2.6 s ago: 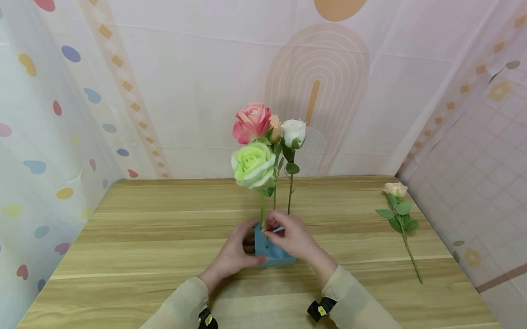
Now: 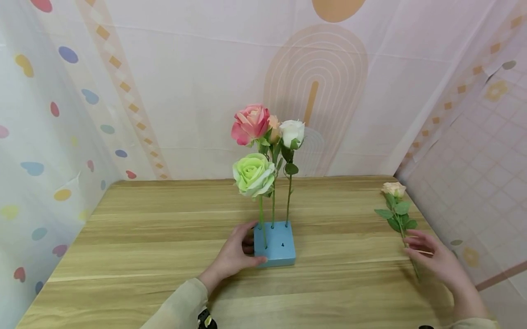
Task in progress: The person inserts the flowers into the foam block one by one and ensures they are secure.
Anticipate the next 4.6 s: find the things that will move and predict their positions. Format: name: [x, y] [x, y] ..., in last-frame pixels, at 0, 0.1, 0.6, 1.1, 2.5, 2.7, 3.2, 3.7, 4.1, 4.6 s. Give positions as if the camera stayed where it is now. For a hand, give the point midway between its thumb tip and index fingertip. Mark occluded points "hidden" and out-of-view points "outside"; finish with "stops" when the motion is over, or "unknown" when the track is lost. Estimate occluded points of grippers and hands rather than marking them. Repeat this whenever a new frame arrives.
peach rose with leaves: [399, 218] [399, 218] [399, 218] [400, 218] [392, 216] [385, 214] [356, 200] [335, 190] [330, 179] [317, 178]
right hand: [391, 238] [393, 239] [395, 245] [393, 247] [389, 248] [381, 244] [349, 234] [321, 233] [304, 228] [289, 229]

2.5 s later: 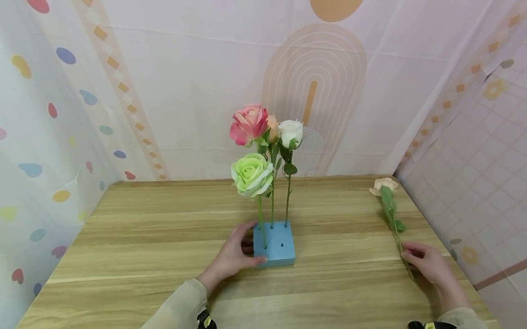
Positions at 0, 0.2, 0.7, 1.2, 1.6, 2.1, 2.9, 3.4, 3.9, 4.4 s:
peach rose with leaves: [391, 216] [384, 213] [355, 200] [334, 189] [329, 179] [316, 178] [300, 183] stops
right hand: [388, 247] [380, 244] [348, 234] [321, 233] [303, 228] [288, 229] [274, 233] stops

